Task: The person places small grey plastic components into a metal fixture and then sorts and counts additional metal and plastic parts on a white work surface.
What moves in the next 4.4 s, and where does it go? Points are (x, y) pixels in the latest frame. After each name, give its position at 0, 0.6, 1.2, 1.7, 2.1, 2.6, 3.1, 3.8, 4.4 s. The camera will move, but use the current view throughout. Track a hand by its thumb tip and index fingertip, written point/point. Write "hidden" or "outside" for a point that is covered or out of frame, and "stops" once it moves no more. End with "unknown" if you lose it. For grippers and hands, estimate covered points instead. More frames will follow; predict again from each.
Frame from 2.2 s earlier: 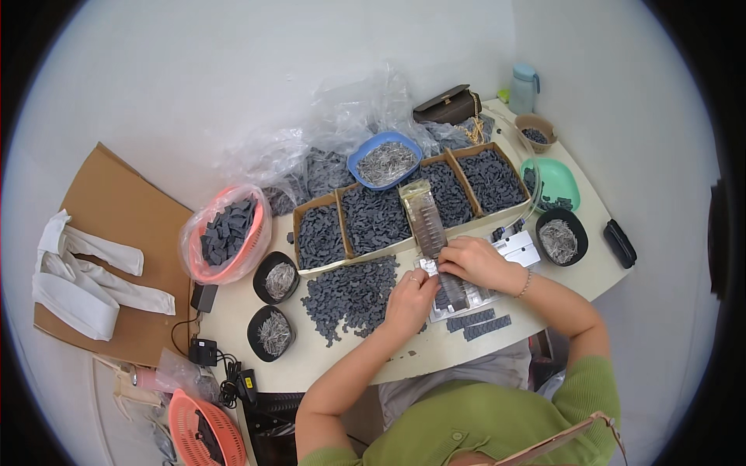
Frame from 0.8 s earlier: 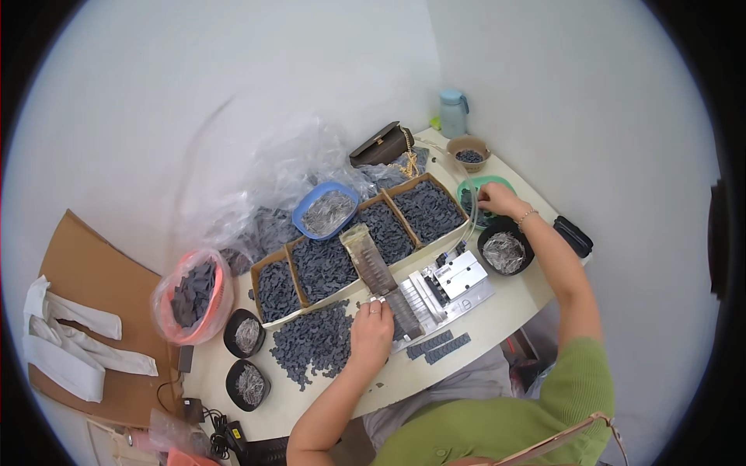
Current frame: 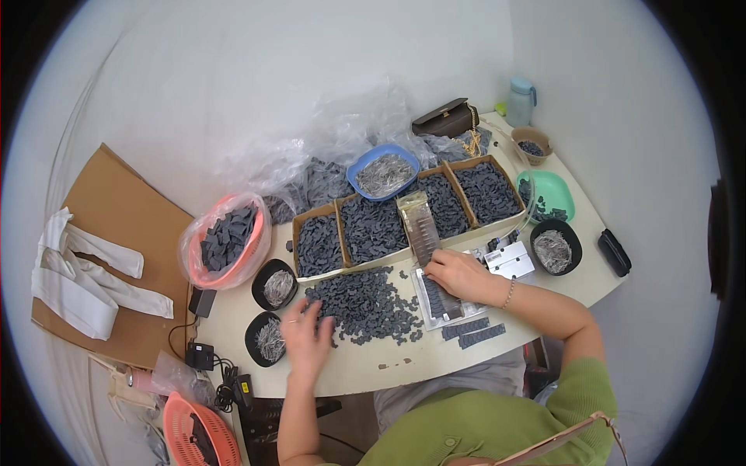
left hand: (330, 321)/(318, 305) (269, 337)/(266, 336) (335, 320)/(334, 314) (440, 320)/(451, 307) (428, 322)/(450, 307) (421, 286)/(420, 274) (424, 280)/(421, 274) (422, 282)/(421, 274) (276, 296)/(275, 292)
right hand: (433, 278)/(432, 273) (439, 287)/(430, 272) (453, 283)/(440, 272) (554, 261)/(555, 255) (531, 260)/(534, 255) (456, 310)/(455, 304) (464, 317)/(452, 304) (456, 293)/(444, 282) (426, 256)/(426, 254)

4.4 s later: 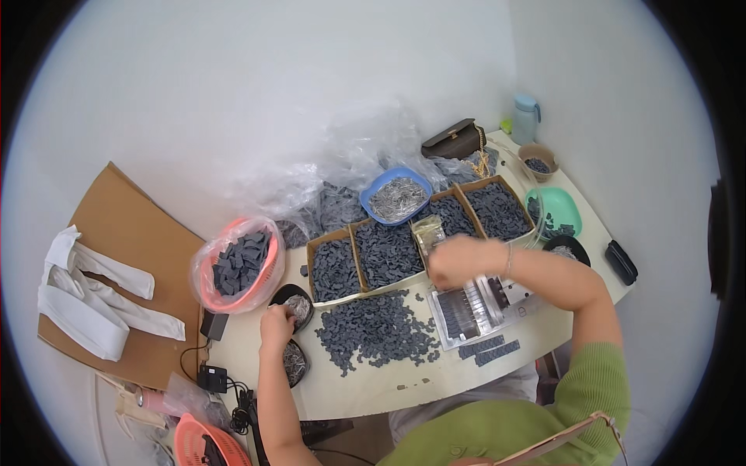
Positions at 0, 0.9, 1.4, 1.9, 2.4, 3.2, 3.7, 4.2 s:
hinged metal fixture lid: (429, 235) (429, 235) (429, 235) (429, 235) (429, 235) (437, 252) (456, 309) (459, 309)
left hand: (291, 318)/(290, 314) (457, 325)/(457, 321) (455, 337)/(456, 319) (458, 330)/(449, 300) (460, 343)/(453, 314) (457, 333)/(447, 303) (411, 328)/(405, 308) (424, 340)/(426, 325)
right hand: (442, 277)/(441, 276) (416, 194)/(415, 191) (454, 298)/(455, 292) (469, 304)/(457, 294) (476, 308)/(460, 295) (445, 246)/(438, 216) (474, 358)/(463, 348) (476, 342)/(465, 335)

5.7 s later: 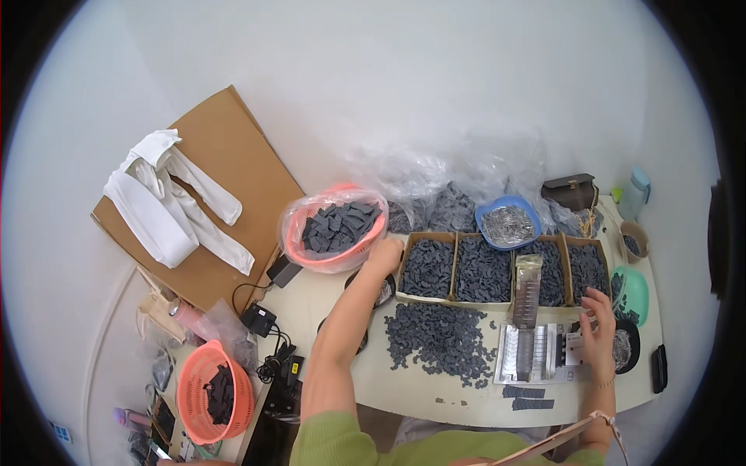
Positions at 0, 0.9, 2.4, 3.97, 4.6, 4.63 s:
left hand: (395, 257)/(396, 251) (344, 231)/(340, 218) (436, 248)/(434, 239) (421, 271)/(426, 263) (499, 368)/(501, 358) (500, 370)/(501, 360)
right hand: (584, 316)/(585, 300) (586, 319)/(586, 308) (570, 330)/(569, 322) (586, 281)/(582, 277) (530, 349)/(524, 339) (530, 350)/(524, 340)

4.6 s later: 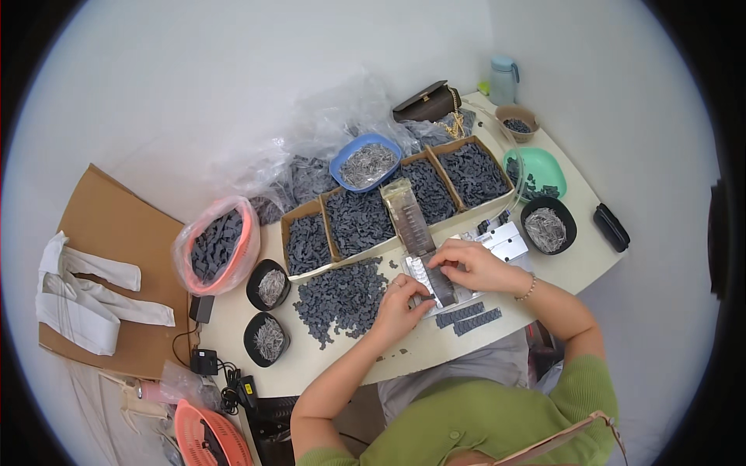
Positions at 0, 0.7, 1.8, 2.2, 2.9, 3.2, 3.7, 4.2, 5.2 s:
left hand: (429, 303)/(425, 293) (402, 297)/(404, 290) (424, 311)/(433, 294) (395, 292)/(404, 279) (424, 289)/(422, 282) (447, 302)/(423, 281) (356, 276)/(358, 269) (394, 278)/(396, 270) (412, 289)/(411, 283)
right hand: (445, 272)/(433, 266) (446, 316)/(433, 304) (430, 196)/(426, 192) (438, 287)/(433, 281) (431, 260)/(419, 255) (403, 265)/(397, 261) (395, 276)/(393, 274) (431, 286)/(428, 278) (402, 262)/(400, 260)

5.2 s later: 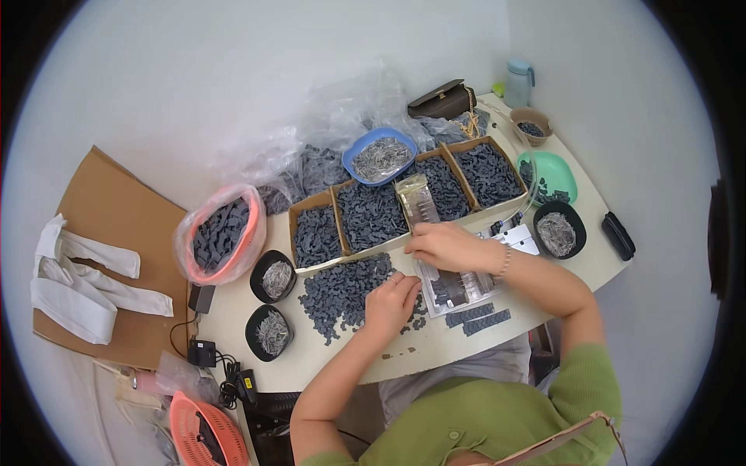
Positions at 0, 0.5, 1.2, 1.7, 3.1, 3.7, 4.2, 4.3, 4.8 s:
left hand: (421, 287)/(419, 281) (439, 307)/(438, 297) (433, 330)/(432, 327) (429, 332)/(430, 327) (414, 302)/(417, 292) (427, 291)/(430, 282) (437, 303)/(437, 288) (440, 306)/(437, 286) (424, 305)/(425, 287)
right hand: (411, 259)/(409, 257) (450, 281)/(440, 275) (454, 290)/(447, 283) (457, 297)/(450, 289) (457, 304)/(443, 291) (461, 304)/(446, 290) (452, 274)/(444, 264) (449, 274)/(444, 265) (447, 281)/(441, 273)

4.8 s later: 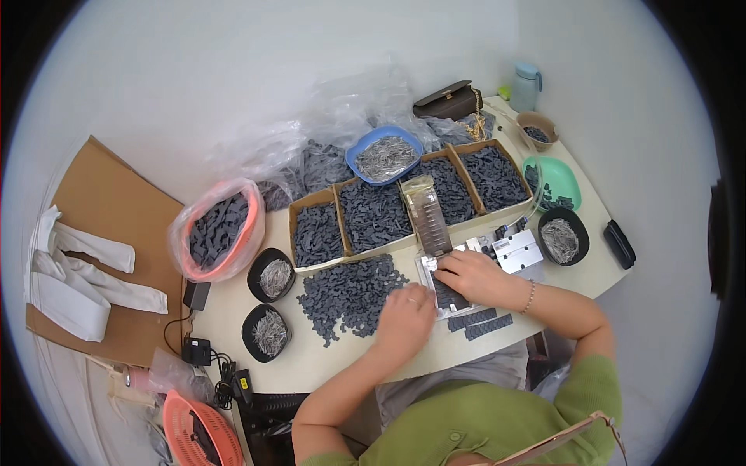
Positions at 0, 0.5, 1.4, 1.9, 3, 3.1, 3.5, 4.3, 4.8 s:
left hand: (426, 308)/(428, 290) (376, 281)/(377, 276) (433, 287)/(432, 270) (431, 289)/(431, 270) (272, 333)/(269, 330) (273, 333)/(270, 331) (268, 329)/(265, 331) (441, 301)/(438, 297) (452, 322)/(453, 298)
right hand: (450, 284)/(445, 276) (407, 279)/(404, 276) (506, 209)/(500, 200) (537, 184)/(536, 173) (460, 270)/(453, 259) (445, 269)/(448, 258) (441, 273)/(437, 265) (519, 238)/(515, 230) (556, 240)/(554, 235)

